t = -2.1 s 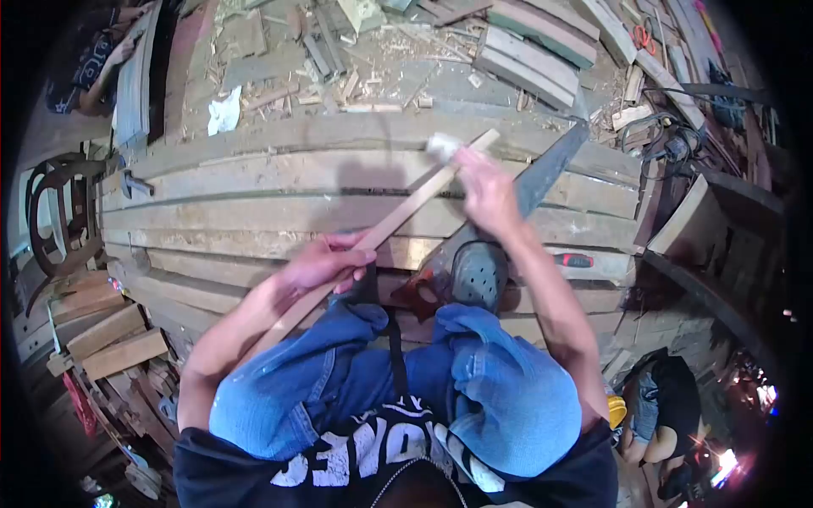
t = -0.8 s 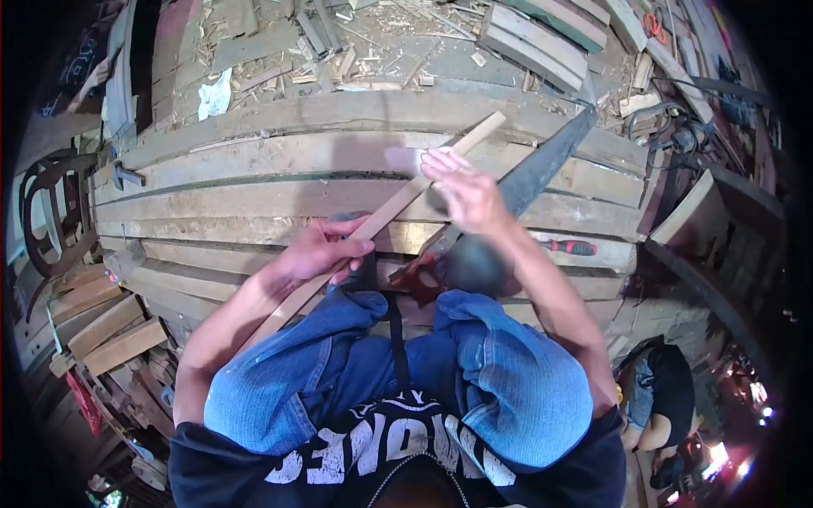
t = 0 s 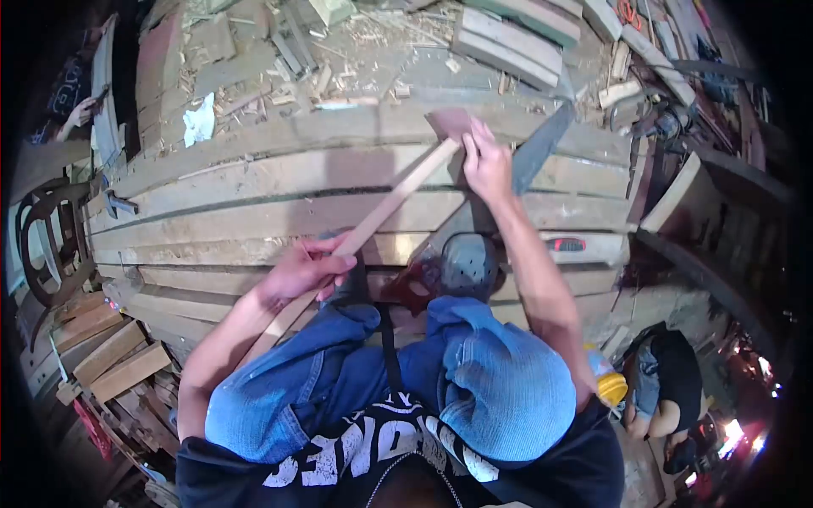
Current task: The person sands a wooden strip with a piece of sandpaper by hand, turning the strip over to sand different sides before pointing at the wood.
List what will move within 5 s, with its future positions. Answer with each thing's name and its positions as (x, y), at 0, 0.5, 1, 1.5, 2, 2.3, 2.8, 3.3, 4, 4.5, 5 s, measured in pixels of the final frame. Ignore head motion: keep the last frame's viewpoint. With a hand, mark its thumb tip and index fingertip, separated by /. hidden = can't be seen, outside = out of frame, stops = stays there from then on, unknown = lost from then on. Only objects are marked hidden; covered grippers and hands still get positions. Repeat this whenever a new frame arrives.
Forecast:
long thin wooden strip: (352, 244) (327, 249) (263, 216) (245, 185) (265, 207) (284, 212) (313, 225) (322, 209) (330, 243) (324, 238) (328, 235)
piece of sandpaper: (451, 123) (441, 127) (467, 158) (470, 168) (467, 165) (467, 168) (436, 206) (459, 184) hidden hidden hidden
left hand: (354, 262)/(363, 237) (342, 246)/(346, 216) (269, 219)/(271, 177) (250, 196)/(252, 152) (275, 216)/(271, 177) (282, 223)/(286, 179) (304, 249)/(323, 200) (305, 243)/(324, 192) (320, 279)/(330, 229) (317, 275)/(328, 226) (312, 279)/(323, 229)
right hand: (468, 138)/(469, 122) (464, 141)/(452, 123) (492, 154)/(486, 133) (495, 172)/(489, 152) (487, 174)/(491, 146) (484, 175)/(485, 146) (443, 202)/(425, 144) (466, 187)/(457, 122) (471, 202)/(439, 144) (456, 206)/(426, 149) (531, 146)/(537, 81)

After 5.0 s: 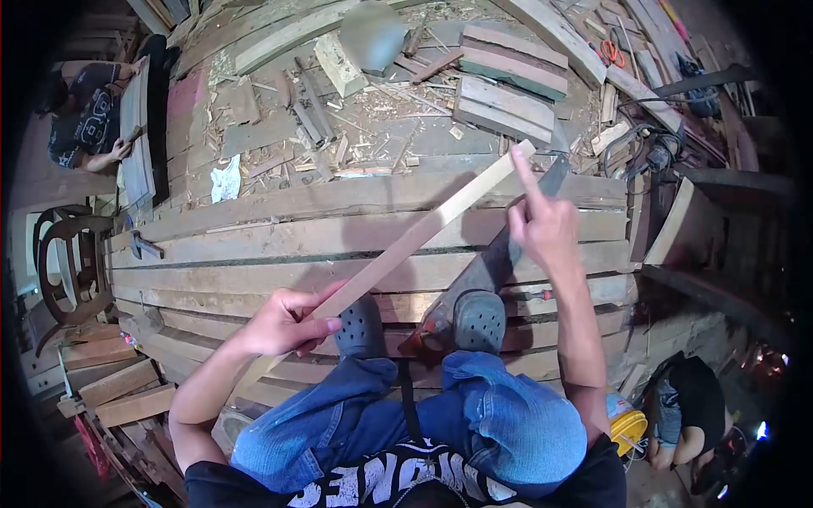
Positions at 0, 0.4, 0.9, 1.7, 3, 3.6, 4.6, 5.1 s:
long thin wooden strip: (351, 291) (348, 293) (353, 296) (355, 288) (349, 305) (353, 300) (369, 311) (368, 312)
piece of sandpaper: hidden hidden hidden hidden (399, 257) (394, 264) (405, 267) (417, 248)
left hand: (336, 328)/(346, 286) (343, 319)/(351, 281) (349, 322)/(356, 284) (361, 298)/(373, 294) (372, 297)/(382, 287) (371, 295)/(382, 291) (383, 313)/(391, 298) (384, 313)/(391, 296)
right hand: (522, 205)/(521, 148) (429, 294)/(386, 249) (445, 273)/(408, 233) (433, 301)/(393, 258) (401, 277)/(395, 249) (406, 287)/(381, 252) (420, 288)/(405, 265) (426, 262)/(415, 242)

